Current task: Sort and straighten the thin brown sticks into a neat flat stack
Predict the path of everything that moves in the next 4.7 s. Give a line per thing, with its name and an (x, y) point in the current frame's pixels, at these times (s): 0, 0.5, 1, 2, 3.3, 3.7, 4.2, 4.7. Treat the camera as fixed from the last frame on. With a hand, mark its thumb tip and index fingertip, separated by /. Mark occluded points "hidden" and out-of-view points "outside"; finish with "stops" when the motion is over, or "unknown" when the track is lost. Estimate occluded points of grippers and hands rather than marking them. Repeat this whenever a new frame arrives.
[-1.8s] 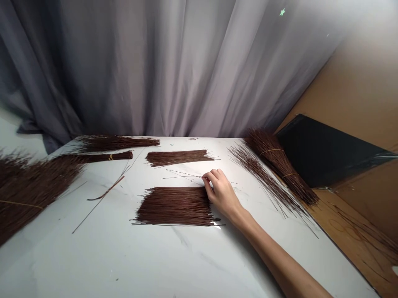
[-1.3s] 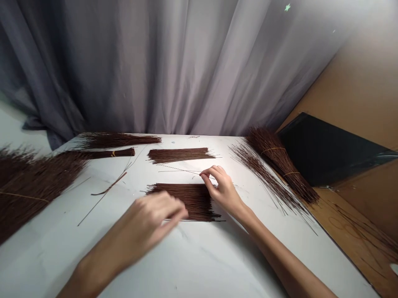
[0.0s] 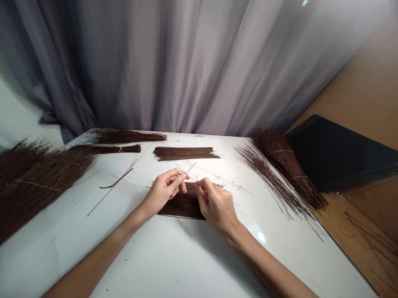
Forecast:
thin brown stick: (185, 174) (184, 174) (182, 173) (182, 171) (183, 172) (193, 179) (183, 172) (181, 173)
thin brown stick: (189, 170) (190, 170) (190, 170) (193, 171) (194, 181) (203, 203) (196, 179) (196, 180)
left hand: (187, 175)/(189, 180) (188, 174)/(188, 181) (186, 174)/(187, 182) (187, 175)/(187, 186) (190, 181)/(188, 192) (197, 198)/(191, 209) (191, 181)/(190, 192) (194, 183)/(192, 191)

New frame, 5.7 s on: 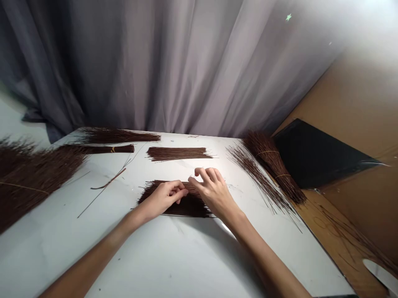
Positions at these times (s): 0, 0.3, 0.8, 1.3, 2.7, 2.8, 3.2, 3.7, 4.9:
left hand: (188, 190)/(184, 197) (188, 187)/(184, 194) (177, 170)/(175, 175) (177, 169)/(177, 173) (181, 190)/(179, 193) (181, 189)/(179, 192) (179, 183)/(179, 189) (177, 175)/(179, 178) (189, 186)/(186, 195)
right hand: (198, 184)/(190, 181) (202, 183)/(195, 183) (189, 183)/(188, 180) (183, 188)/(182, 194) (191, 157)/(190, 159) (191, 156)/(190, 160) (195, 155)/(192, 157) (198, 172)/(198, 174) (193, 181)/(193, 186)

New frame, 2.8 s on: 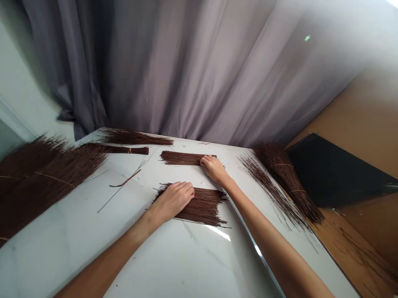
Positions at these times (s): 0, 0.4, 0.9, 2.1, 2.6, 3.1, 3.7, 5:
thin brown stick: hidden hidden (194, 175) (198, 181) (198, 183) (199, 185) (193, 179) hidden
left hand: (193, 194)/(191, 197) (193, 188)/(192, 194) (192, 180)/(193, 183) (205, 192)/(202, 201) (204, 195)/(200, 202) (206, 198)/(202, 205) (204, 191)/(200, 198) (205, 196)/(200, 202)
right hand: (203, 162)/(201, 166) (207, 162)/(204, 163) (213, 179)/(213, 181) (209, 188)/(208, 192) (208, 193)/(207, 199) (210, 194)/(210, 199) (213, 197)/(211, 202) (220, 192)/(208, 191)

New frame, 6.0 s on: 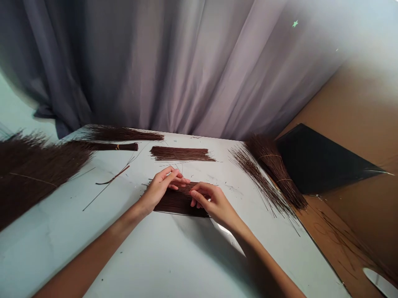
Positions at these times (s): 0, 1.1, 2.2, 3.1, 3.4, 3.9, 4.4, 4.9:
thin brown stick: hidden hidden (186, 168) (187, 174) (188, 174) (184, 176) stops
left hand: (181, 169)/(180, 178) (183, 185)/(182, 190) (177, 175)/(182, 177) (186, 177)/(184, 184) (188, 177)/(185, 184) (192, 187)/(190, 196) stops
right hand: (192, 190)/(193, 199) (193, 162)/(192, 161) (204, 180)/(202, 182) (195, 184)/(191, 189) (194, 185)/(191, 189) (197, 183)/(197, 192) (198, 190)/(197, 196) (198, 195)/(196, 201)

